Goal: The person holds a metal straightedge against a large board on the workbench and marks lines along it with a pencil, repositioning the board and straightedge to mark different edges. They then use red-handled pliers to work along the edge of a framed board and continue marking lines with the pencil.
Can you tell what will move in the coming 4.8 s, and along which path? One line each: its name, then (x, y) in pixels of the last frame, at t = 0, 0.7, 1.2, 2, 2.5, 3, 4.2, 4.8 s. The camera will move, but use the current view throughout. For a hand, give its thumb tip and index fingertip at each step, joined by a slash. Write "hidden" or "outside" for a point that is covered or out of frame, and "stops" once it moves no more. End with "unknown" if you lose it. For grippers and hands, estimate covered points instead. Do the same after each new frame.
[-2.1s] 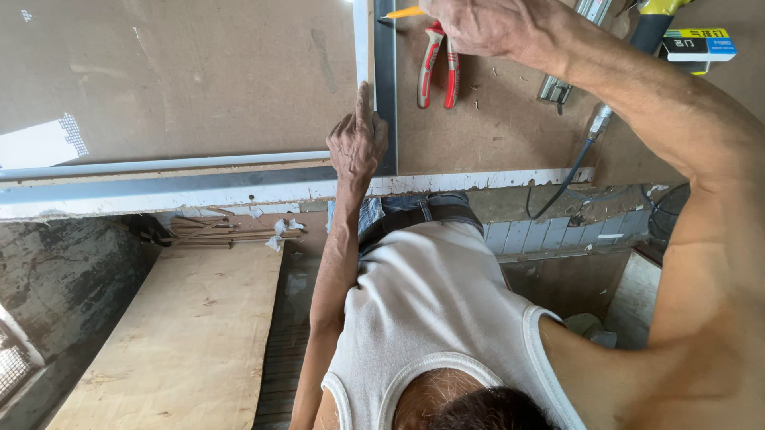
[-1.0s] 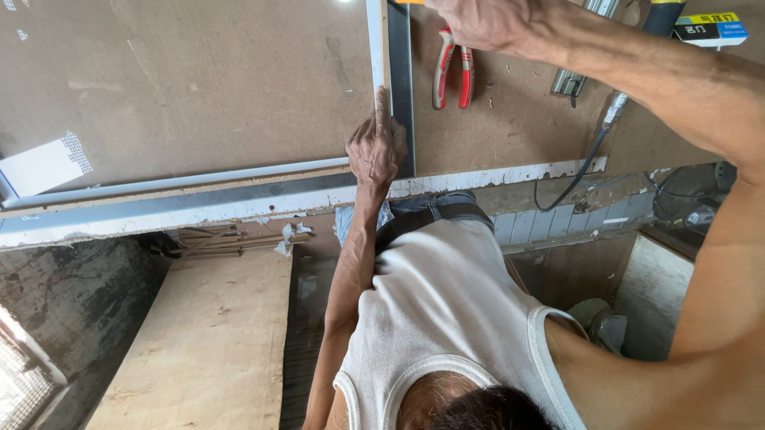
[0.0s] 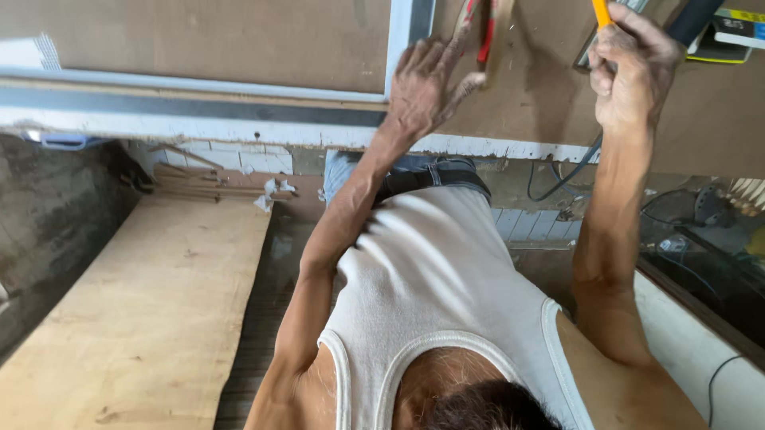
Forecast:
yellow pencil-like screwdriver: (601, 12) (395, 122) (416, 120) (405, 119) (391, 112) (404, 120) (380, 98) (393, 94)
long wooden strip: (191, 94) (171, 98) (122, 103) (143, 99) (152, 104) (133, 101) (137, 103) (120, 101)
left hand: (470, 78)/(450, 32) (320, 97)/(317, 86) (338, 98)/(331, 89) (337, 104)/(331, 93) (326, 97)/(322, 86) (333, 100)/(324, 90) (326, 95)/(328, 75) (343, 112)/(328, 94)
right hand: (601, 35)/(606, 6) (421, 139)/(407, 129) (432, 141)/(426, 129) (433, 125)/(423, 116) (414, 121)/(404, 112) (427, 134)/(422, 121) (407, 111)/(391, 100) (419, 92)/(417, 83)

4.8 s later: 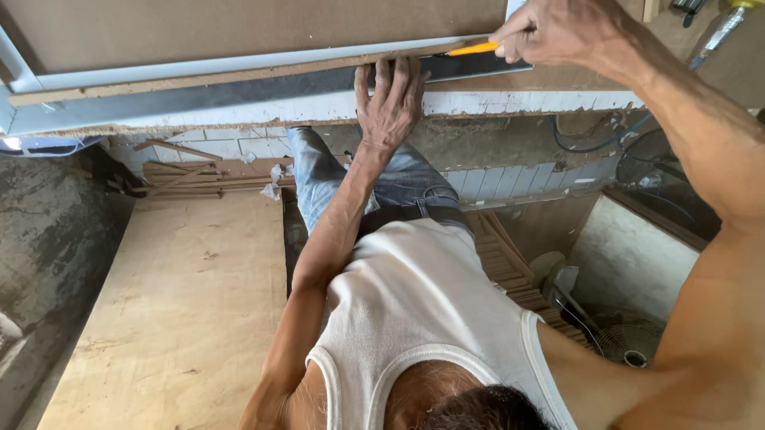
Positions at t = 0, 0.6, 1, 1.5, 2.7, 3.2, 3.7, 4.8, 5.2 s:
yellow pencil-like screwdriver: (475, 49) (493, 39) (385, 64) (383, 49) (353, 64) (353, 70) (375, 70) (362, 77) (335, 114)
long wooden strip: (257, 74) (254, 51) (283, 49) (292, 58) (298, 62) (302, 57) (301, 66) (297, 69) (291, 71)
left hand: (422, 74)/(410, 55) (410, 71)/(403, 38) (325, 89)/(301, 54) (344, 90)/(326, 60) (333, 103)/(309, 70) (326, 101)/(305, 69) (292, 75)/(271, 56) (288, 84)/(266, 67) (283, 86)/(257, 66)
right hand: (509, 43)/(502, 34) (507, 52)/(499, 38) (410, 81)/(403, 61) (414, 50)/(404, 39) (380, 68)/(377, 55) (385, 80)/(376, 69) (414, 80)/(398, 80) (391, 82)/(378, 72) (360, 126)/(349, 107)

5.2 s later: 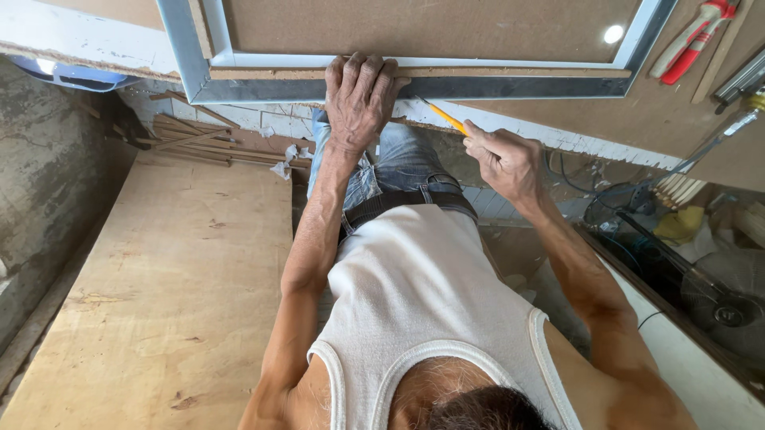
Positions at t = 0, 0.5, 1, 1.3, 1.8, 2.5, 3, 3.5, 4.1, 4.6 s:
yellow pencil-like screwdriver: (451, 119) (453, 92) (439, 101) (386, 68) (388, 93) (374, 66) (366, 62) (393, 77) (433, 85) (445, 91)
gray and white picture frame: (424, 21) (424, 21) (424, 21) (424, 21) (424, 21) (424, 21) (424, 21) (442, 7) outside outside
long wooden strip: (421, 72) (428, 59) (435, 53) (435, 48) (423, 54) (440, 53) (439, 49) (452, 46) (445, 39) (447, 10)
left hand: (404, 82)/(391, 59) (379, 62)/(360, 43) (309, 64)/(272, 24) (291, 51)/(246, 5) (290, 51)/(245, 13) (293, 47)/(278, 29) (299, 40)/(262, 16) (298, 27)/outside (396, 51)/(399, 4) (391, 35)/outside
right hand: (469, 136)/(468, 117) (468, 112)/(465, 98) (456, 124)/(456, 102) (417, 91)/(405, 71) (406, 114)/(401, 93) (400, 79)/(389, 64) (395, 83)/(386, 65) (411, 109)/(413, 86) (440, 124)/(443, 104) (446, 122)/(452, 96)

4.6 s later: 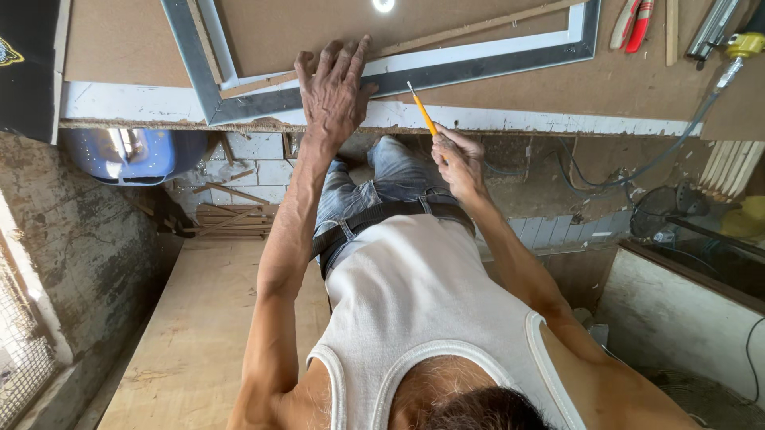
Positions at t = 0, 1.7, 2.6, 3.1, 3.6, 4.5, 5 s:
yellow pencil-like screwdriver: (426, 116) (488, 86) (505, 94) (515, 98) (519, 79) (529, 80) (533, 68)
gray and white picture frame: (382, 18) outside (428, 63) (451, 46) (455, 42) stops
long wooden strip: (404, 47) (688, 56) stops
short wooden strip: (204, 41) (204, 41) (204, 41) (488, 76) (484, 68) stops
right hand: (433, 141)/(433, 120) (456, 108)/(451, 92) unknown

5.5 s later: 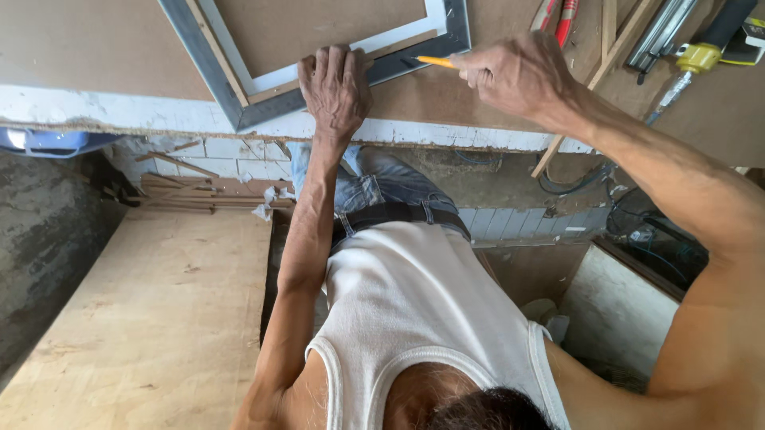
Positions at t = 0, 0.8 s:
yellow pencil-like screwdriver: (439, 62) (400, 91)
short wooden strip: (343, 66) (355, 57)
left hand: (364, 65)/(356, 51) (321, 81)/(305, 63)
right hand: (470, 69)/(458, 64) (435, 100)/(420, 86)

